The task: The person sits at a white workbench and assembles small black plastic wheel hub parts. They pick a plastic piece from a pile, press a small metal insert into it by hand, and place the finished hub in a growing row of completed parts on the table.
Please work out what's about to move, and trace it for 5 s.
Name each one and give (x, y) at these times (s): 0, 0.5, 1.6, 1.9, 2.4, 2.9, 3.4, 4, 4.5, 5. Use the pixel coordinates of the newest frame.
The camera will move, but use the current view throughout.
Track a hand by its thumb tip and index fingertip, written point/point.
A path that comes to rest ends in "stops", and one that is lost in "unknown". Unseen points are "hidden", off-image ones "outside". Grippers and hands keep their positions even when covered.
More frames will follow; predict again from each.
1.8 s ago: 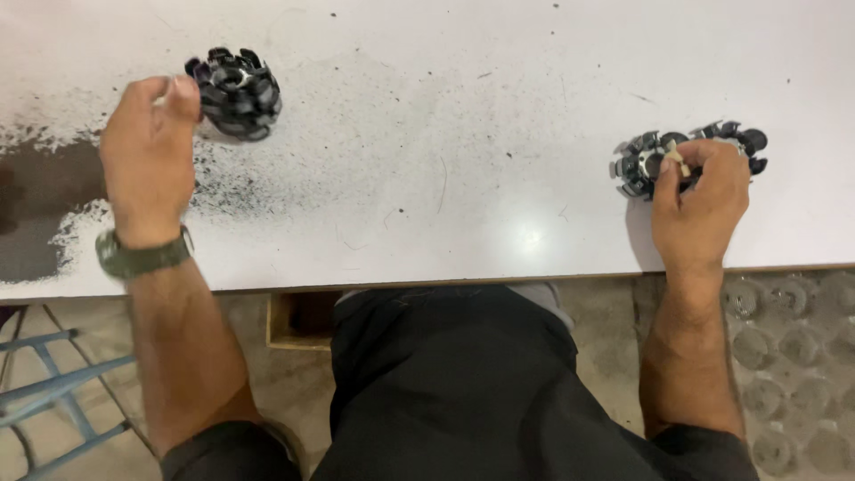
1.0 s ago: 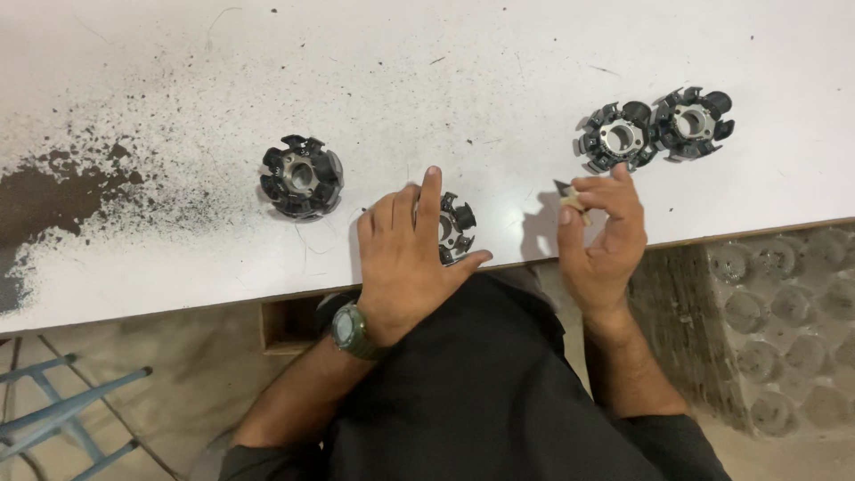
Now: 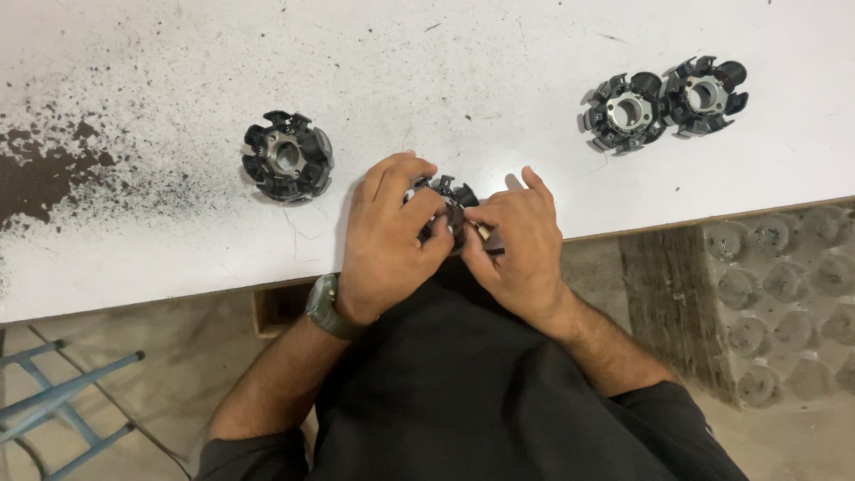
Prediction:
small blade with taped handle: (480, 230) (483, 226) (487, 213) (490, 212) (488, 213) (489, 210) (477, 229) (484, 233) (489, 216) (542, 173)
black hub with metal center: (440, 214) (441, 216) (442, 215) (444, 216) (445, 216) (445, 218) (451, 221) (455, 224) (466, 213) (544, 112)
black hub with metal center: (286, 155) (286, 155) (286, 155) (286, 155) (286, 155) (286, 155) (286, 155) (286, 155) (286, 155) (367, 187)
left hand: (441, 219)/(438, 207) (445, 217)/(437, 211) (448, 221)/(431, 196) (443, 205)/(432, 193) (431, 207)/(431, 195) (442, 213)/(445, 195) (437, 206)/(437, 193) (432, 220)/(433, 201) (422, 214)/(409, 188) (407, 226)/(366, 123)
right hand: (469, 227)/(474, 213) (474, 228)/(478, 213) (481, 212)/(485, 200) (478, 210)/(484, 198) (476, 213)/(483, 198) (475, 213)/(480, 198) (465, 228)/(470, 214) (471, 230)/(475, 220) (480, 210)/(484, 200) (538, 179)/(550, 168)

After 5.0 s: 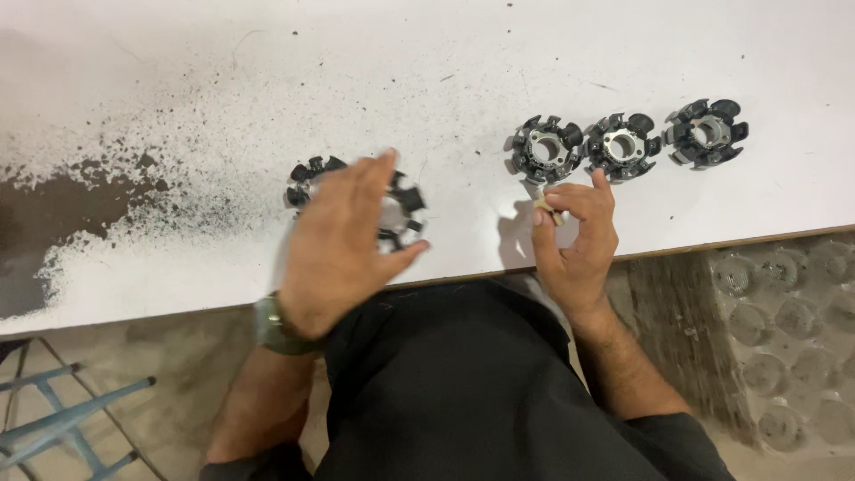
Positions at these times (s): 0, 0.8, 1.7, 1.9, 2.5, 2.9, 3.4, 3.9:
small blade with taped handle: (546, 203) (488, 252) (490, 255) (486, 255) (498, 253) (496, 245) (488, 262) (488, 257)
black hub with metal center: (387, 214) (450, 244) (451, 245) (451, 244) (453, 245) (452, 249) stops
left hand: (422, 251)/(389, 158) (455, 248)/(448, 236) (457, 245)/(448, 243) (457, 246)/(448, 243) (445, 239)/(431, 212) (449, 235)/(448, 223) (449, 235)/(448, 222) (448, 241)/(445, 229)
right hand: (542, 209)/(553, 199) (479, 257)/(484, 238) (480, 257)/(482, 244) (479, 256)/(481, 246) (487, 248)/(491, 239) (483, 243)/(487, 234) (478, 257)/(483, 246) (480, 256)/(484, 248)

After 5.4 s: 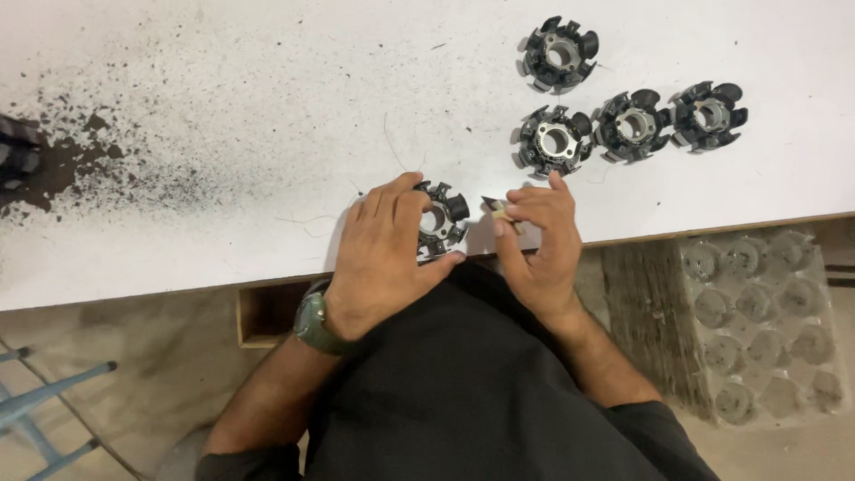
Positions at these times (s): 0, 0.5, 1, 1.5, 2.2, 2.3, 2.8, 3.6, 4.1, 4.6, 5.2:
small blade with taped handle: (498, 210) (481, 218) (472, 238) (470, 237) (469, 234) (470, 232) (477, 221) (477, 223) (470, 233) (469, 241) (507, 184)
left hand: (452, 259)/(425, 203) (408, 203)/(395, 194) (437, 225)/(431, 215) (439, 231)/(435, 218) (438, 225)/(432, 218) (434, 222)/(428, 220) (430, 222)/(428, 191) (425, 211)/(423, 200) (429, 213)/(427, 196) (421, 229)/(422, 212) (420, 221)/(413, 205)
right hand: (502, 222)/(514, 212) (472, 217)/(478, 205) (467, 238)/(470, 224) (462, 236)/(463, 224) (461, 235)/(462, 222) (460, 233)/(461, 221) (470, 216)/(473, 206) (464, 218)/(470, 210) (459, 230)/(464, 218) (457, 238)/(460, 226) (455, 222)/(457, 209)

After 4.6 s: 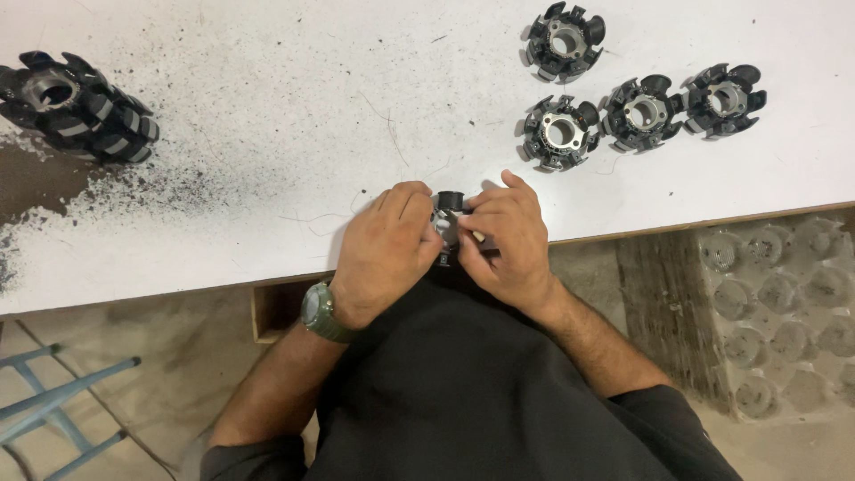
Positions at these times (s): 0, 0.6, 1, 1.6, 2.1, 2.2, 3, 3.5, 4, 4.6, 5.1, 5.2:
small blade with taped handle: (474, 235) (511, 176) (536, 137) (539, 90) (388, 322) (417, 294) (499, 222) (495, 224) (485, 239) stops
black hub with metal center: (445, 227) (449, 221) (521, 147) (615, 63) stops
black hub with metal center: (51, 92) (51, 92) (51, 92) (51, 92) (303, 160) (306, 157) (457, 226) (453, 222) stops
right hand: (462, 232)/(464, 220) (459, 216)/(461, 202) (530, 138)/(534, 128) (539, 95)/(545, 79) (390, 331)/(379, 325) (425, 305)/(418, 294) (493, 226)/(507, 208) (481, 220)/(493, 205) (477, 240)/(479, 226) (479, 236)/(483, 224) stops

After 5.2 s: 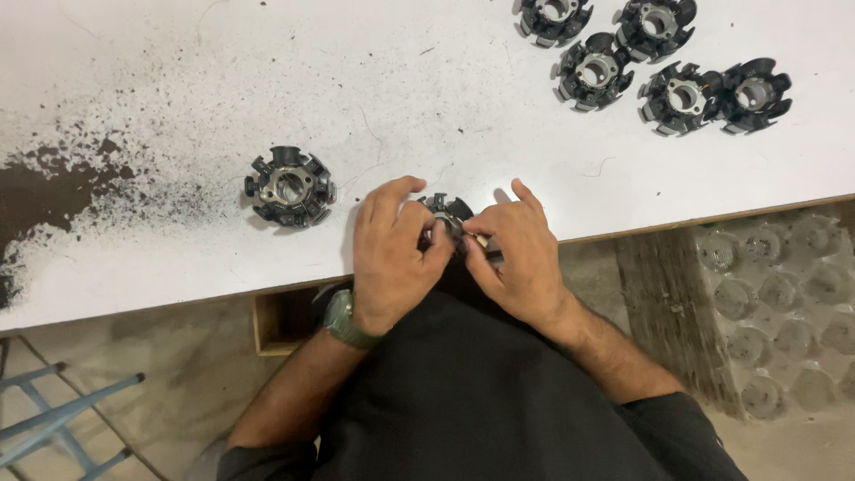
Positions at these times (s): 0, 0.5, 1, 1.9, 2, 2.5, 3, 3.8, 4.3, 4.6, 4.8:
small blade with taped handle: (478, 239) (485, 228) (480, 227) (471, 244) (470, 242) (521, 195) (525, 208) (482, 232) (474, 246) stops
black hub with metal center: (440, 227) (440, 232) (440, 232) (449, 235) (450, 234) (493, 194) (575, 137) stops
black hub with metal center: (289, 186) (289, 186) (289, 186) (289, 186) (289, 186) (289, 186) (398, 227) (433, 234) stops
left hand: (437, 222)/(427, 216) (440, 217)/(438, 205) (441, 213)/(439, 200) (429, 229)/(429, 217) (431, 232)/(429, 218) (376, 209)/(346, 178) (423, 254)/(402, 153) (417, 248)/(406, 221) (437, 236)/(431, 221) (436, 235)/(432, 224) (440, 240)/(436, 227)
right hand: (471, 238)/(473, 226) (474, 224)/(478, 213) (470, 227)/(475, 214) (461, 242)/(465, 232) (457, 240)/(462, 231) (507, 199)/(511, 188) (524, 215)/(537, 207) (471, 232)/(477, 219) (466, 247)/(469, 232) stops

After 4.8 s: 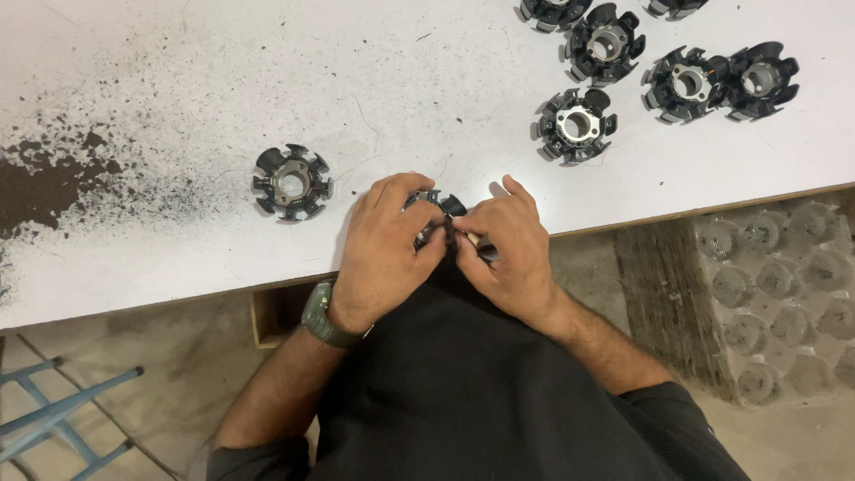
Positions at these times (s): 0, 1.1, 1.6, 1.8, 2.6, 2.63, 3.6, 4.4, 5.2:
small blade with taped handle: (470, 237) (486, 227) (479, 223) (476, 224) (475, 219) (476, 219) (467, 233) (466, 237) (529, 131)
black hub with metal center: (432, 224) (437, 224) (433, 226) (430, 227) (431, 227) (431, 227) (437, 228) (441, 227) (499, 128)
left hand: (438, 232)/(433, 219) (428, 218)/(423, 192) (423, 210)/(419, 202) (428, 203)/(423, 191) (430, 216)/(428, 202) (428, 213)/(426, 201) (422, 209)/(419, 200) (424, 220)/(419, 208) (267, 188)/(195, 173)
right hand: (462, 237)/(462, 223) (475, 226)/(479, 215) (466, 222)/(471, 208) (463, 223)/(468, 210) (463, 222)/(466, 206) (463, 221)/(466, 205) (454, 234)/(457, 220) (450, 234)/(454, 223) (516, 144)/(521, 131)

